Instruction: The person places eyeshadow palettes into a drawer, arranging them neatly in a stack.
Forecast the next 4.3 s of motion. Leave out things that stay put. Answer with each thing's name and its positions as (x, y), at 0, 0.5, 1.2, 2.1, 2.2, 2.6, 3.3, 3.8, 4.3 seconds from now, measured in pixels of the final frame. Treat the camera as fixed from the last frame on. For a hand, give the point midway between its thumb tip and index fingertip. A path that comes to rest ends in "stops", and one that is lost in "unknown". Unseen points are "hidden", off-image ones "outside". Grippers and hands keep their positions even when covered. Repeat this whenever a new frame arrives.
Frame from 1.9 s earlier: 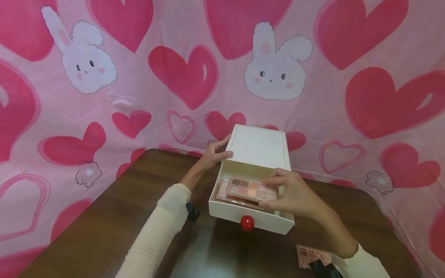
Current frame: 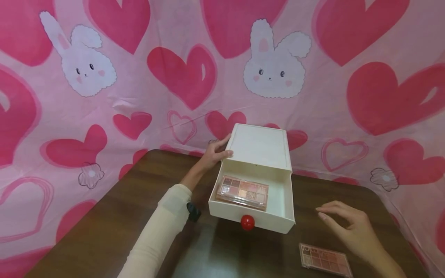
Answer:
beige and brown eyeshadow palette: (325, 260) (325, 260) (324, 260) (324, 256) (323, 254) (324, 247) (327, 238) (329, 228) (329, 213)
right hand: (321, 218) (330, 248) (336, 265) (339, 264) (339, 263) (340, 256) (344, 248) (348, 237) (347, 223)

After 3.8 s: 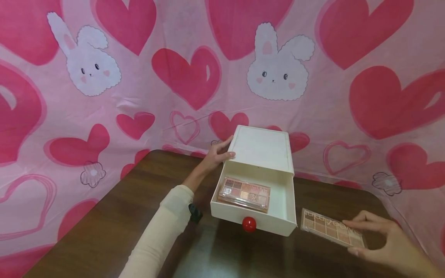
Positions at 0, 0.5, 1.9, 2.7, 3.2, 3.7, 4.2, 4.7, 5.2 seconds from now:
beige and brown eyeshadow palette: (332, 230) (332, 215) (254, 189) (248, 190) (248, 189) (248, 189) (248, 189) (248, 189) (249, 183)
right hand: (350, 240) (350, 226) (269, 196) (261, 195) (281, 214) (245, 245) (244, 225) (244, 225) (248, 215)

